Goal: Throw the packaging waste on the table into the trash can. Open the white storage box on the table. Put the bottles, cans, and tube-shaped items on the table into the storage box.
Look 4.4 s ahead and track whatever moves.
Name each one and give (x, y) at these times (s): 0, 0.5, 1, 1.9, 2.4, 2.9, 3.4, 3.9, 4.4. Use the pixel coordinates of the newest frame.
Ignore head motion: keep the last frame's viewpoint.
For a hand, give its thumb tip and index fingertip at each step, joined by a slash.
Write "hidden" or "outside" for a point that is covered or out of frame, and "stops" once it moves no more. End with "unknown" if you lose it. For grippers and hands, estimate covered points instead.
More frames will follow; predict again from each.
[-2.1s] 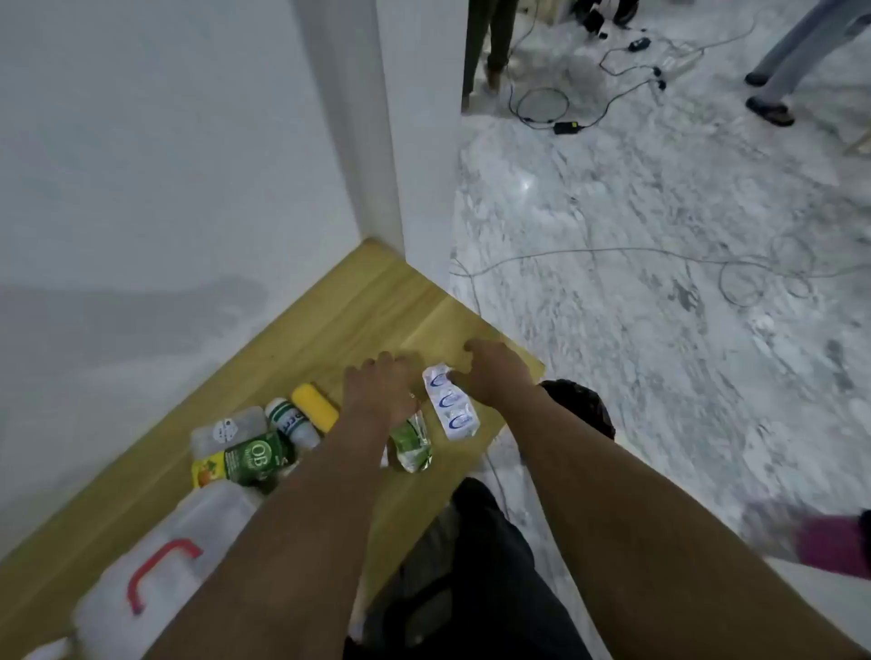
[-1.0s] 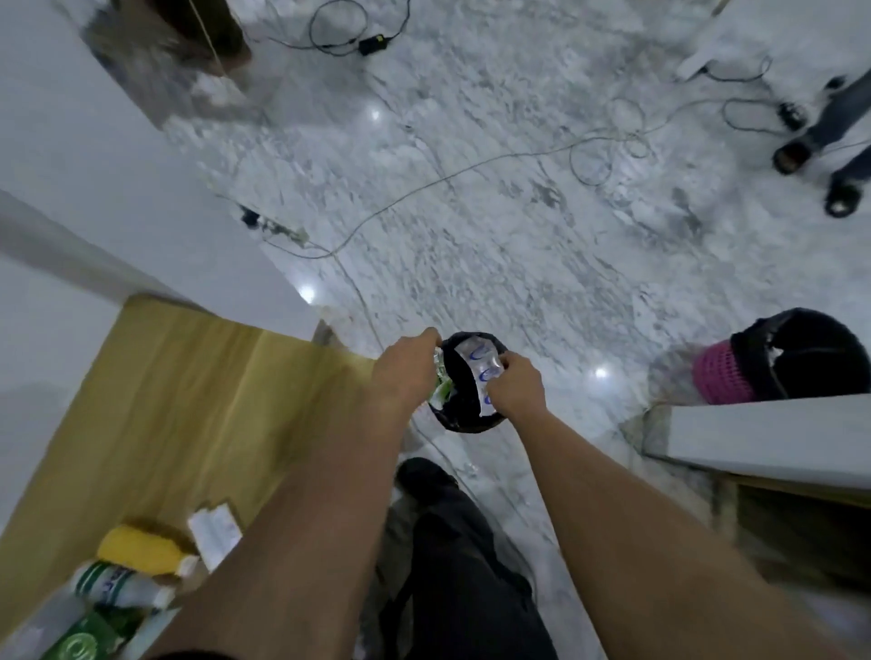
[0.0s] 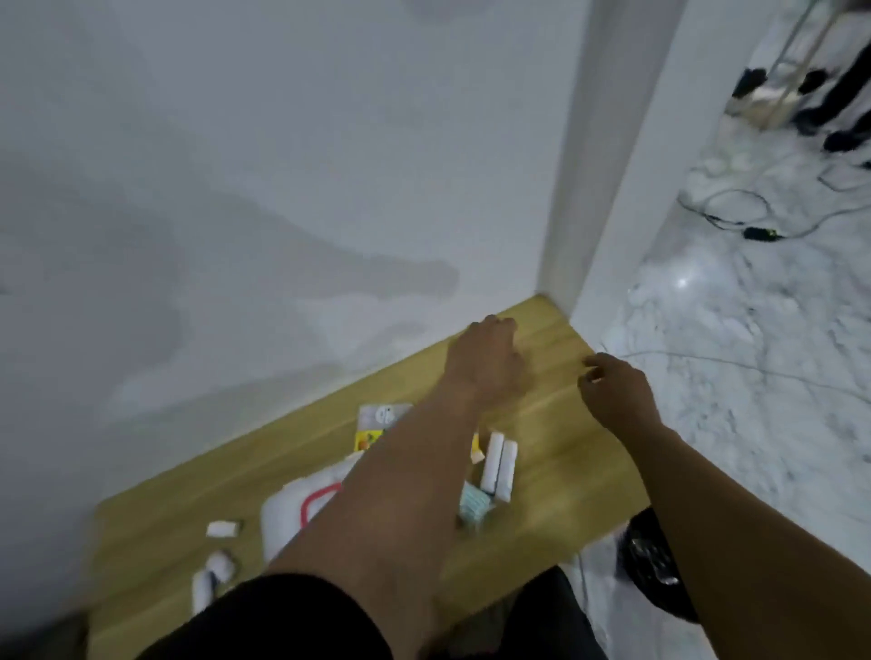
white storage box with red-handled lid: (302, 514) (302, 514) (302, 514) (333, 541) (332, 535) (342, 537) (341, 508) (336, 499) (329, 516)
green and yellow carton: (367, 441) (367, 441) (367, 441) (367, 441) (367, 441) (367, 441) (367, 441) (367, 441) (397, 446)
left hand: (518, 354)/(511, 330) (311, 447)/(300, 426) (302, 512)/(278, 483) (339, 614)/(271, 591) (337, 607)/(263, 564) (326, 596)/(262, 560) (302, 590)/(256, 551) (301, 574)/(247, 548) (302, 574)/(248, 545)
right hand: (585, 383)/(584, 367) (346, 409)/(343, 393) (307, 518)/(310, 482) (357, 568)/(331, 531) (351, 562)/(333, 538) (311, 534)/(309, 512) (298, 427)/(339, 377) (322, 435)/(359, 410) (399, 478)/(402, 438)

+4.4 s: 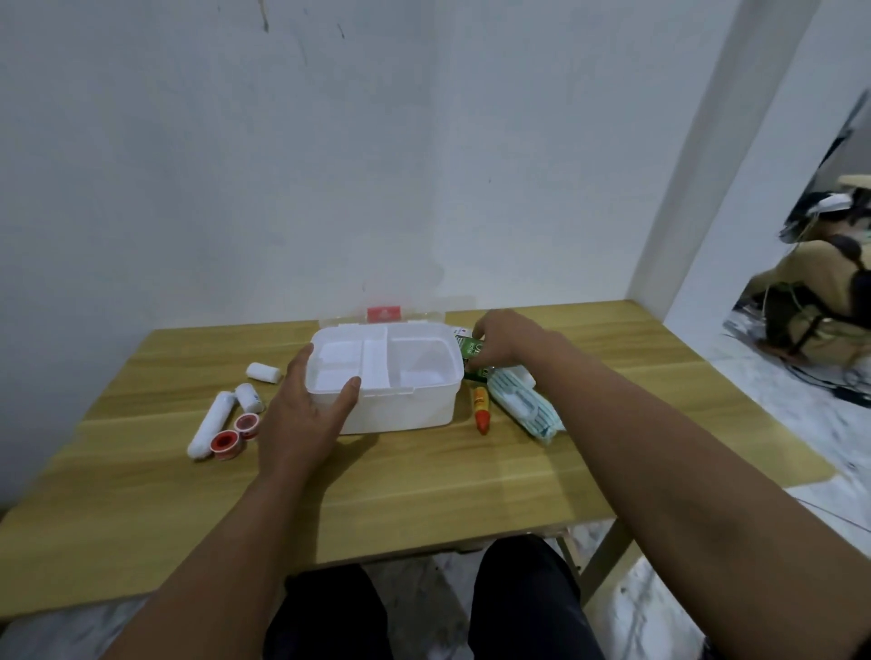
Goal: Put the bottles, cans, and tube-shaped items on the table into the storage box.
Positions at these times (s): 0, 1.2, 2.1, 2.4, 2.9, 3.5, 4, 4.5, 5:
green and yellow carton: (471, 350) (427, 342) (403, 362) stops
clear plastic packet: (461, 332) (461, 332) (461, 332) (461, 332) (461, 332) (464, 330) (460, 267) (416, 340) (405, 347)
left hand: (356, 378)/(309, 344) (373, 384)/(318, 336) (375, 383)/(315, 337) (373, 383)/(315, 336) (373, 383)/(319, 334) (374, 384)/(321, 334) (374, 383)/(325, 333) (373, 383)/(323, 334) (374, 382)/(317, 334)
right hand: (468, 369)/(479, 342) (446, 341)/(432, 315) (375, 335)/(390, 318) (370, 346)/(387, 319) (464, 279)/(459, 282) (477, 346)/(474, 333) (479, 287)/(479, 265) (439, 351)/(425, 331) (418, 368)/(409, 341)

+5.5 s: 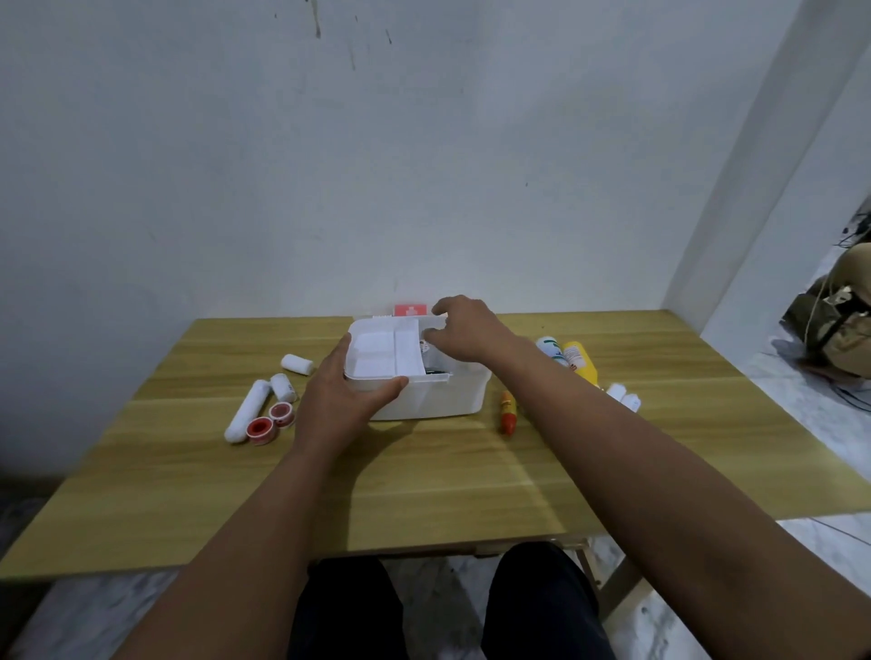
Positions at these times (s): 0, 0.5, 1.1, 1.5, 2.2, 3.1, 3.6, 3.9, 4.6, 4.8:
teal and white soft pack: (551, 400) (551, 400) (551, 400) (551, 400) (561, 420) (461, 352) (460, 363) (455, 359) (438, 367) hidden
right hand: (425, 330)/(436, 308) (396, 342)/(410, 322) (501, 300)/(496, 290) (558, 358)/(566, 352) (522, 407)/(532, 382) (452, 360)/(439, 340) (442, 371)/(434, 366) (433, 370)/(430, 342) (439, 372)/(428, 361) (419, 343)/(424, 334)

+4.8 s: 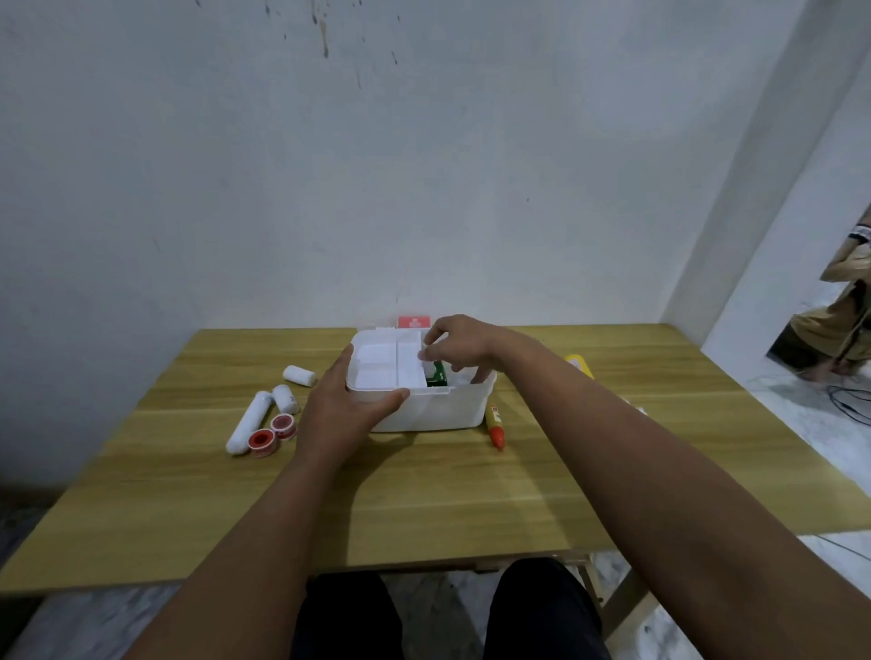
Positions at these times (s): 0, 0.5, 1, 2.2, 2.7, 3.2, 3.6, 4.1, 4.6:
white bottle with green label: (541, 379) (541, 379) (541, 379) (451, 342) (462, 349) (473, 346) stops
yellow bottle with white cap: (578, 365) (578, 365) hidden hidden hidden hidden (579, 379) (539, 331) (478, 339)
right hand: (422, 356)/(427, 346) (405, 375)/(407, 344) (537, 341)/(536, 337) (468, 321)/(464, 319) (467, 320)/(462, 323) (504, 311)/(503, 313) (591, 389)/(590, 384) (549, 337)/(566, 337) (483, 311)/(483, 302)

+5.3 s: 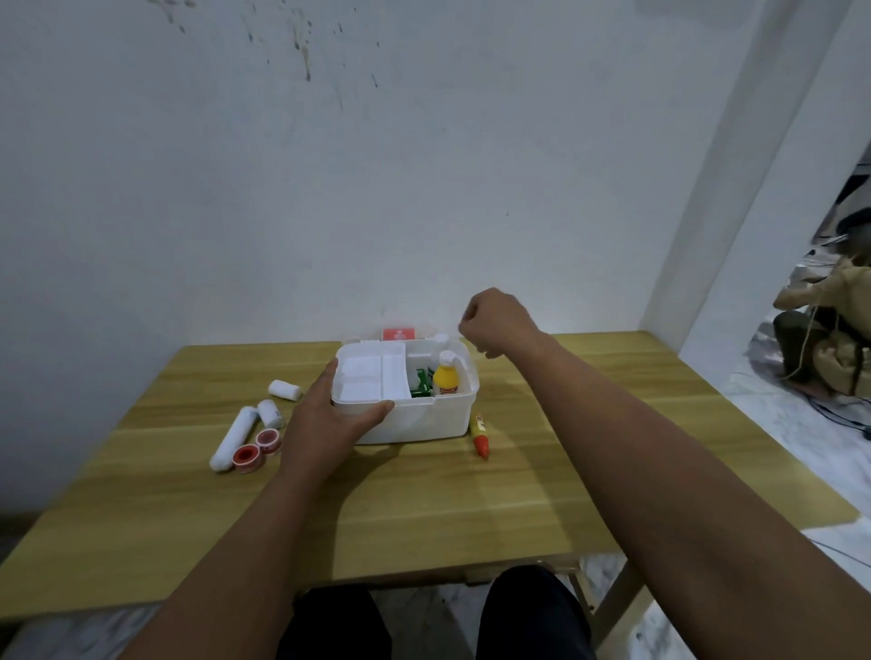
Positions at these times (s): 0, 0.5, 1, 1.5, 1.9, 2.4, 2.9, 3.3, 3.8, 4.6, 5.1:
yellow tube with red cap: (480, 435) (475, 441) (473, 436) (492, 340) (426, 349) (436, 369) (445, 388) (440, 391) (440, 391) (440, 391) hidden
pair of white gauze rolls: (593, 434) (593, 434) (593, 434) (593, 434) (593, 434) (593, 434) (593, 434) (593, 434) (573, 444) (455, 337) (458, 374)
right hand: (473, 328)/(470, 330) (488, 449)/(501, 440) (475, 450)/(486, 436) (485, 348)/(506, 352) (426, 357)/(425, 342) (438, 377)/(430, 377) (435, 379)/(429, 373) (563, 362)/(567, 368) (555, 415)/(567, 420) (447, 344)/(454, 308) (436, 360)/(447, 352)

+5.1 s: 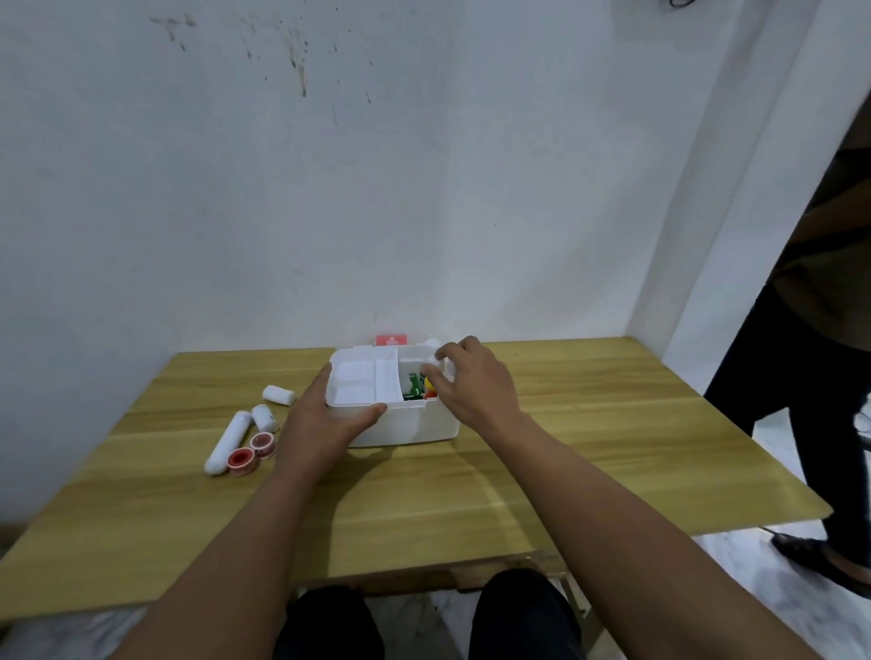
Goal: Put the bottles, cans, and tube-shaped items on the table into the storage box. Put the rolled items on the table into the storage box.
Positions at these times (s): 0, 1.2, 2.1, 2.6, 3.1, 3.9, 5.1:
small white bandage roll: (278, 395) (276, 392) (288, 402) (310, 336) (363, 364) (356, 361) (356, 361)
small white bandage roll: (263, 418) hidden hidden (299, 338) (321, 352) (355, 372) (355, 372)
long white bandage roll: (229, 442) (229, 442) (229, 442) (229, 442) (231, 431) (235, 413) (384, 378)
left hand: (384, 405)/(337, 358) (285, 386)/(283, 368) (292, 406)/(297, 396) (316, 352)/(307, 326) (357, 368)/(353, 362) (253, 404)/(229, 392) (297, 380)/(285, 375)
right hand: (427, 364)/(439, 356) (403, 343)/(431, 329) (403, 347)/(430, 327) (402, 347)/(430, 326) (400, 349)/(430, 327) (400, 350)/(431, 328) (409, 344)/(432, 329)

